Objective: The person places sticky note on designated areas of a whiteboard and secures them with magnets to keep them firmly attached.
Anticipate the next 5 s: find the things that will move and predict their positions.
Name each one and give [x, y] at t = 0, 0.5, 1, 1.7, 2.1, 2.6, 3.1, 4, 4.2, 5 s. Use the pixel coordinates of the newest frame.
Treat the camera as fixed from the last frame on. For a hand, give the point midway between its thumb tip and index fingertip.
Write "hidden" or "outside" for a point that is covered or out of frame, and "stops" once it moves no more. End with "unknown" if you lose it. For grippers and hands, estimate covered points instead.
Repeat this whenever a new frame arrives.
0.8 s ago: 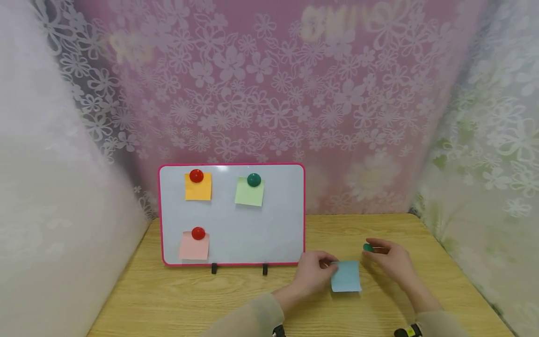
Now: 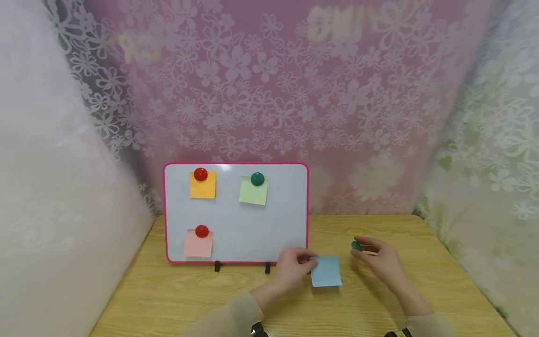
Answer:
blue sticky note: [326, 271] [314, 270] [304, 266] [292, 263] [290, 260] [281, 259] [272, 257] [263, 254] [260, 253] [255, 249]
green round magnet: [356, 246] [347, 248] [343, 247] [336, 250] [333, 250] [328, 251] [319, 252] [305, 253] [301, 253] [285, 252]
left hand: [324, 259] [312, 257] [302, 256] [290, 251] [287, 248] [278, 250] [269, 247] [261, 245] [259, 243] [254, 239]
right hand: [358, 243] [350, 244] [345, 243] [337, 246] [335, 248] [329, 249] [320, 249] [305, 252] [302, 253] [286, 253]

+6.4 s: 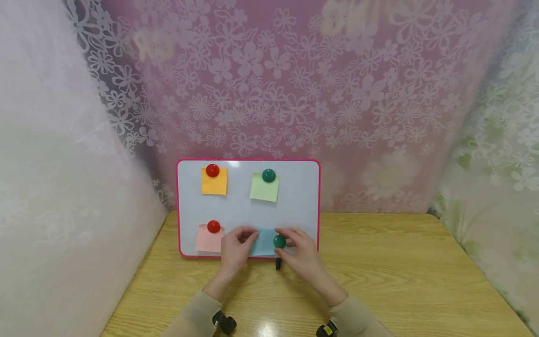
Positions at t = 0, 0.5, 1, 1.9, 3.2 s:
green round magnet: [280, 242] [274, 239] [270, 236] [266, 232] [263, 232]
right hand: [281, 240] [275, 238] [271, 235] [267, 232] [264, 231]

